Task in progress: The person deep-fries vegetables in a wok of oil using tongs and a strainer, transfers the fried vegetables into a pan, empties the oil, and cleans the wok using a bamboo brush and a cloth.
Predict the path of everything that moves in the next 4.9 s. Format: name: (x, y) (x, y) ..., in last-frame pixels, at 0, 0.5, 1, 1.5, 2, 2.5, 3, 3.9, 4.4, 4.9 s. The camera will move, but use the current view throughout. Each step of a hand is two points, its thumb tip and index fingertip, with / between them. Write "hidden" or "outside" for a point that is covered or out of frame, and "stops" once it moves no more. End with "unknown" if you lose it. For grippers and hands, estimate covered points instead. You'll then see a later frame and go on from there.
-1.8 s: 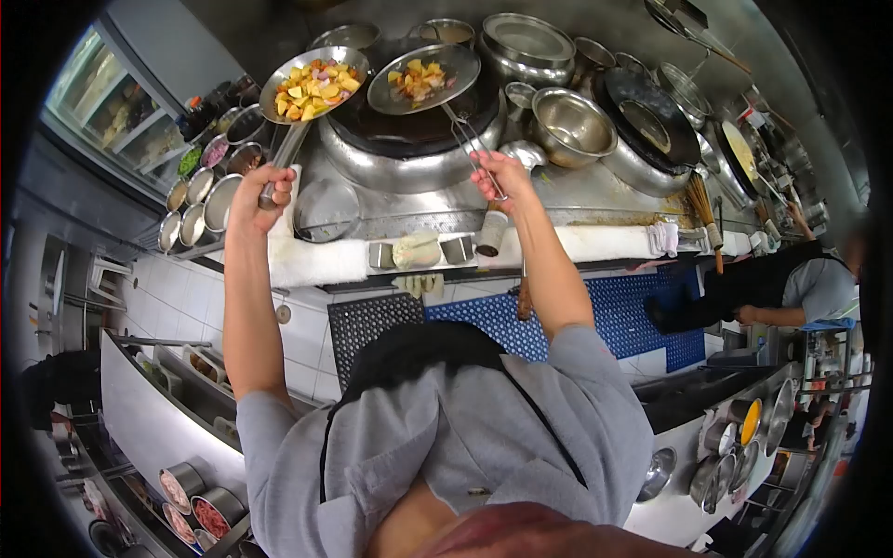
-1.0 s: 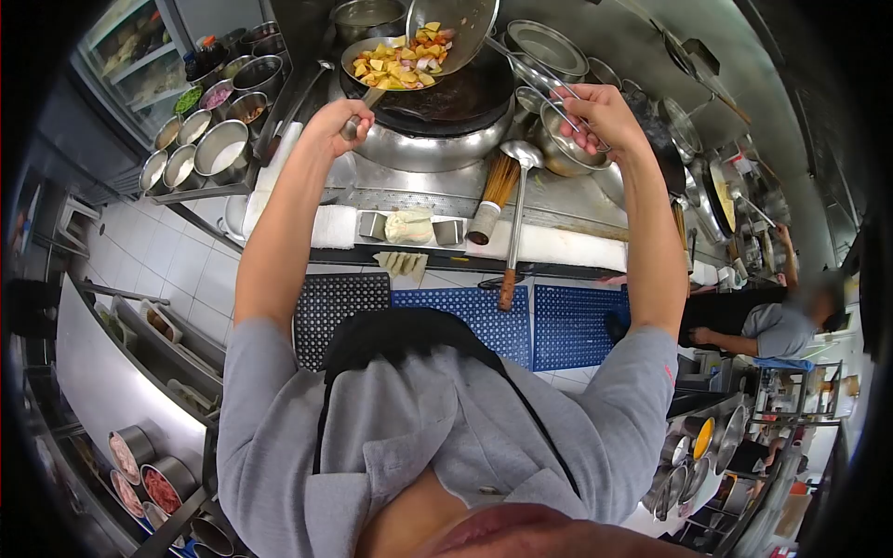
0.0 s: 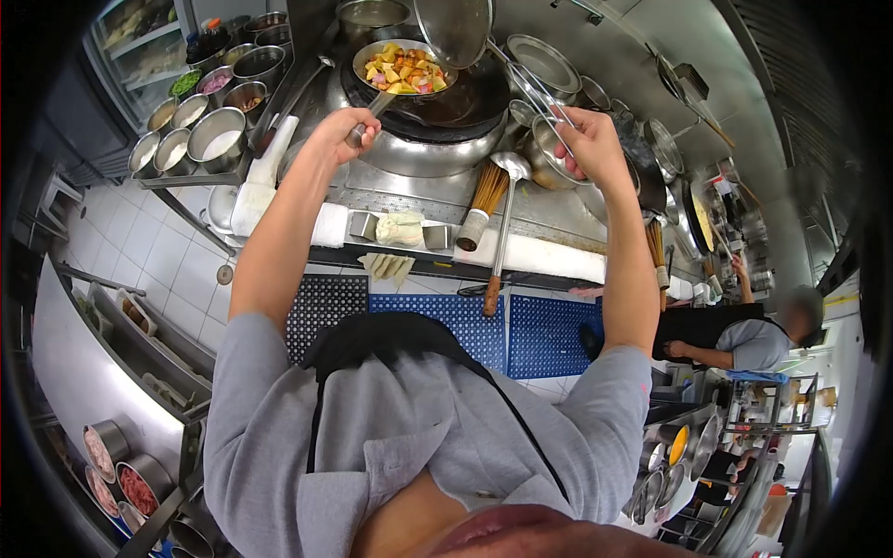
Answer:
perforated steel skimmer: (405, 67) (379, 67) (318, 124) (322, 149) (321, 154) (313, 154) (297, 157) (303, 135) (310, 131) (316, 133)
wire mesh strainer: (453, 22) (522, 39) (541, 62) (581, 83) (572, 144) (565, 139) (569, 145) stops
fried vegetable chunks: (405, 70) (381, 70) (319, 125) (322, 150) (323, 155) (314, 155) (298, 159) (303, 139) (312, 134) (320, 137)
left hand: (375, 121)/(372, 122) (320, 147)/(323, 139) (277, 235)/(280, 219) (279, 249)/(276, 238) (264, 249)/(269, 244) (272, 248)/(279, 243) (277, 248)/(277, 245) (253, 236)/(254, 230) (248, 229)/(247, 224) (249, 230)/(248, 227)
right hand: (560, 125)/(551, 108) (580, 158)/(572, 147) (570, 150)/(570, 139) (574, 179)/(574, 169) (564, 233)/(552, 225) (554, 255)/(542, 258) (512, 322)/(509, 320) (487, 291)/(503, 284) (453, 298)/(457, 298) (455, 289)/(453, 295)

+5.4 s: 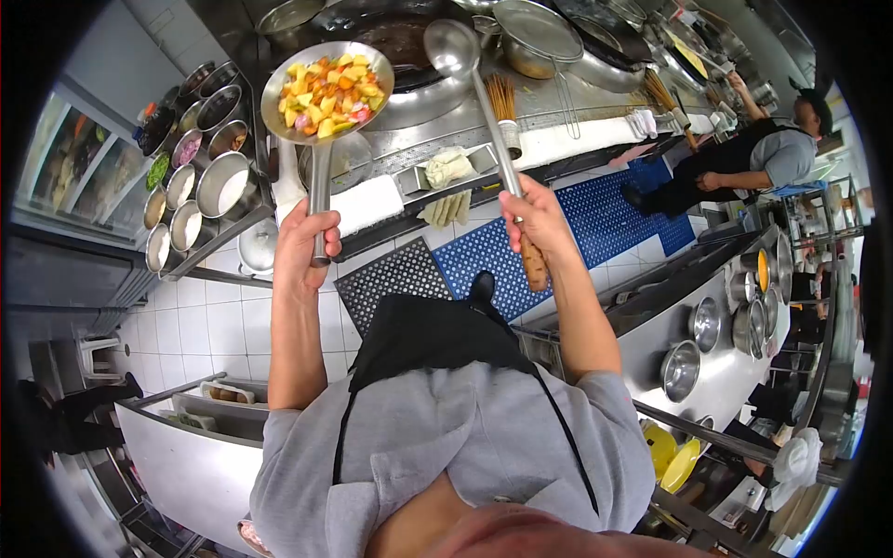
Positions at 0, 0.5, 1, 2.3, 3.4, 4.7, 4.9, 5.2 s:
perforated steel skimmer: (328, 91) (547, 38) (715, 171) (761, 174) (764, 138) (750, 85) (744, 79) (742, 79)
steel ladle with wooden handle: (494, 133) (556, 166) (679, 236) (751, 198) (760, 158) (760, 138) stops
fried vegetable chunks: (329, 95) (554, 41) (718, 173) (762, 174) (765, 138) (751, 86) (745, 81) (743, 80)
left hand: (333, 214)/(328, 201) (478, 153)/(482, 129) (655, 199)/(657, 192) (743, 189)/(742, 186) (756, 150)/(755, 149) (747, 92)/(746, 92) (742, 88)/(741, 87) (739, 87)/(739, 87)
right hand: (502, 194)/(503, 196) (588, 208)/(558, 191) (684, 268)/(681, 252) (752, 205)/(751, 197) (765, 161)/(764, 156) (766, 145)/(763, 142) stops

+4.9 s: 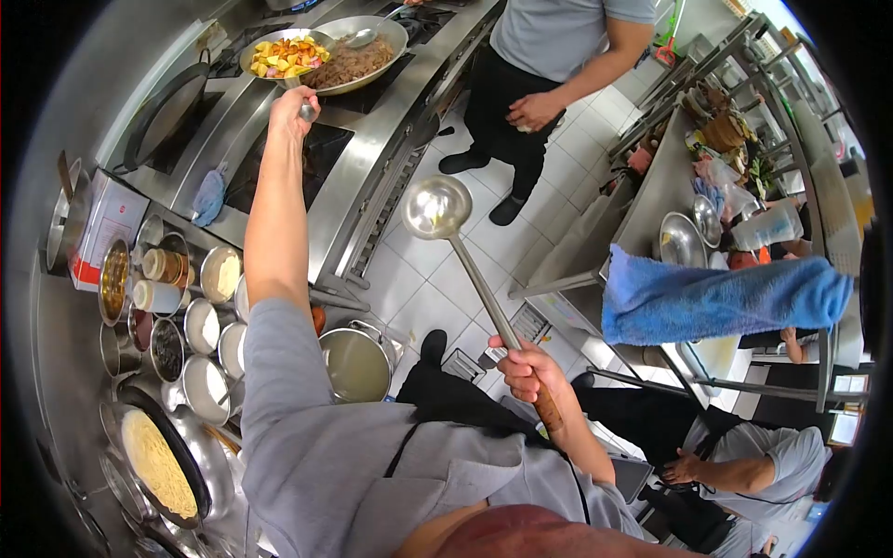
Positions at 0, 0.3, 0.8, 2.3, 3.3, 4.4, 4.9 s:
perforated steel skimmer: (287, 54) (299, 46) (310, 31) (174, 227) outside outside outside
steel ladle with wooden handle: (483, 293) (491, 269) (505, 268) (482, 308) outside outside outside
fried vegetable chunks: (289, 57) (300, 51) (316, 39) (320, 75) (320, 75) hidden hidden
left hand: (312, 89)/(308, 91) (321, 83)/(317, 84) (329, 79)/(326, 81) (249, 329)/(239, 309) outside outside outside
right hand: (515, 351)/(495, 343) (522, 332)/(502, 324) (531, 327)/(513, 321) (524, 364)/(506, 357) outside outside outside

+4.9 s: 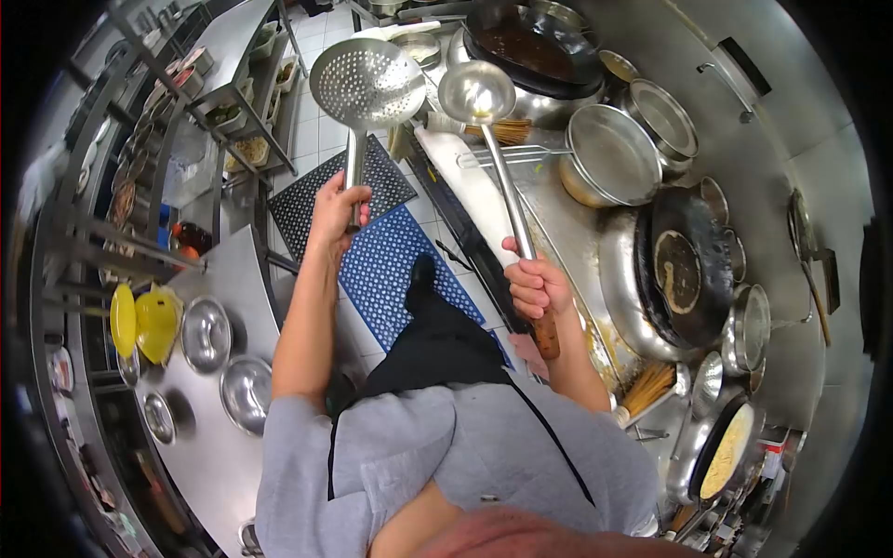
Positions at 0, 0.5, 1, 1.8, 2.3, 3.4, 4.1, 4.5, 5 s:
perforated steel skimmer: (367, 84) (405, 9) outside (417, 35) stops
steel ladle with wooden handle: (509, 193) (435, 37) (427, 35) (468, 90) (482, 149) (478, 142) (533, 38) outside outside
folded off-white cloth: hidden (407, 85) (407, 85) (407, 85) (407, 85) (422, 36) (466, 33) (466, 34) (462, 28)
left hand: (368, 191)/(364, 181) (375, 54)/(374, 53) (338, 26)/(346, 16) (346, 51)/(354, 53) (364, 41)/(373, 30) (434, 29)/(437, 40) (477, 32)/(476, 34) (480, 33)/(478, 37) (474, 27)/(473, 29)
right hand: (527, 260)/(508, 245) (435, 69)/(435, 65) (422, 75)/(437, 57) (405, 115)/(429, 113) (435, 164)/(458, 169) (404, 162)/(433, 172) (487, 61)/(495, 62) (549, 9)/(550, 10) outside

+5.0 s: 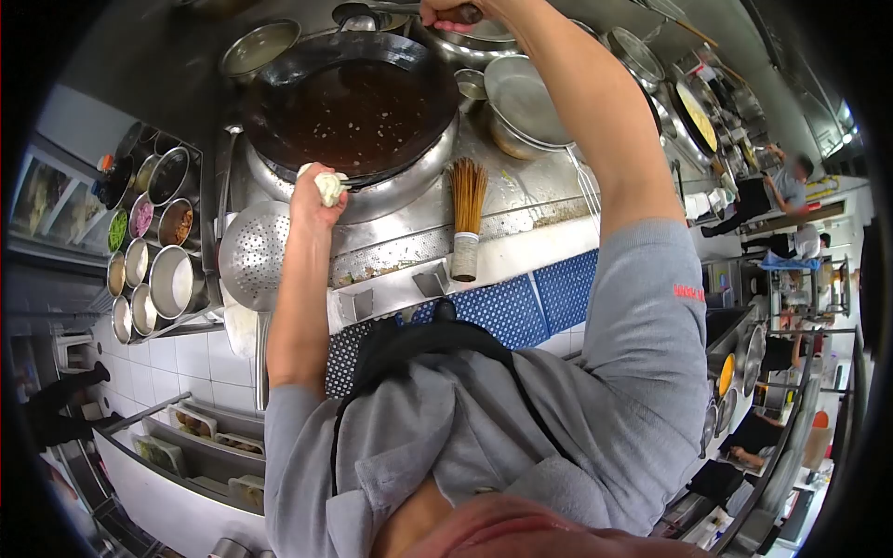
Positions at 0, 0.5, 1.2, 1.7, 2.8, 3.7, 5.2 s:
steel ladle with wooden handle: (402, 10) (491, 4) (587, 42) (593, 68) (637, 88) (535, 44) (489, 39)
large black wok: (352, 106) (395, 78) (455, 58) (464, 50) hidden (349, 104) (352, 106)
folded off-white cloth: (325, 186) (357, 158) (421, 110) (440, 85) hidden (322, 188) (283, 399)
left hand: (325, 167)/(326, 170) (370, 133)/(369, 137) (447, 90)/(446, 94) (471, 68)/(468, 72) (494, 107)/(462, 91) (330, 165)/(328, 169) (271, 401)/(278, 371)
right hand: (427, 20)/(428, 26) (509, 10)/(514, 17) (591, 48)/(594, 55) (598, 59)/(598, 65) (643, 78)/(642, 87) (534, 46)/(537, 51) (495, 79)/(495, 78)

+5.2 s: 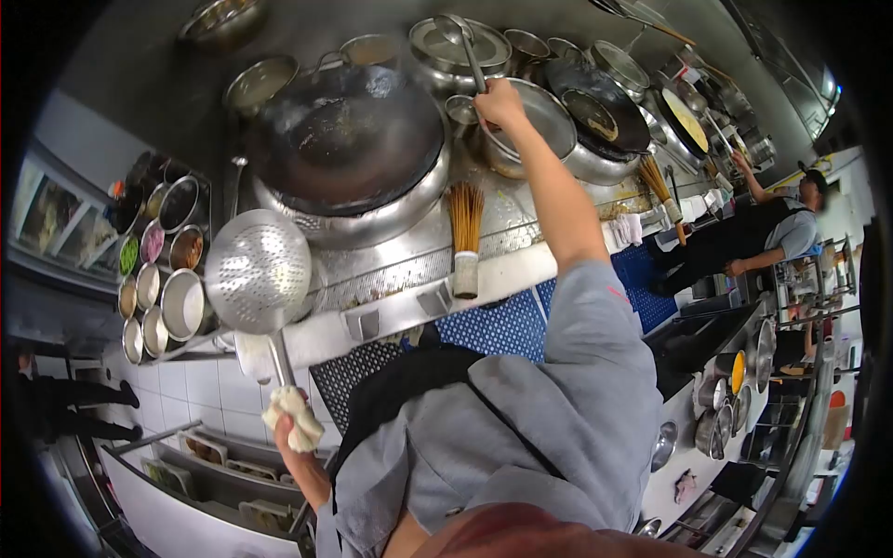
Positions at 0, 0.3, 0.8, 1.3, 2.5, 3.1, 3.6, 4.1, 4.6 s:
perforated steel skimmer: (258, 271) (269, 176) (344, 123) (323, 159) (355, 320) stops
steel ladle with wooden handle: (473, 64) (488, 60) (448, 106) (412, 192) (520, 274) stops
folded off-white cloth: (293, 417) (281, 350) (329, 153) (313, 222) (227, 361) (528, 370) (550, 362) (517, 344) (528, 348)
steel mixing bowl: hidden hidden hidden (623, 491) (623, 491) (623, 491) (654, 481) (657, 448) (637, 510)
steel mixing bowl: (663, 446) (663, 446) (663, 446) (663, 446) (663, 446) (663, 446) (663, 446) (656, 450) (636, 512)
left hand: (281, 417)/(288, 390) (267, 351)/(268, 321) (319, 130)/(338, 142) (318, 208)/(319, 215) (236, 344)/(237, 331) (539, 378)/(537, 349) (556, 375)/(559, 349) (525, 354)/(529, 329) (525, 367)/(536, 339)
right hand: (482, 101)/(482, 101) (481, 60)/(484, 62) (486, 106)/(483, 109) (439, 279)/(440, 243) (536, 343)/(547, 336) (616, 488)/(602, 476) (638, 493)/(636, 491) (644, 461)/(637, 465) (634, 494)/(635, 489)

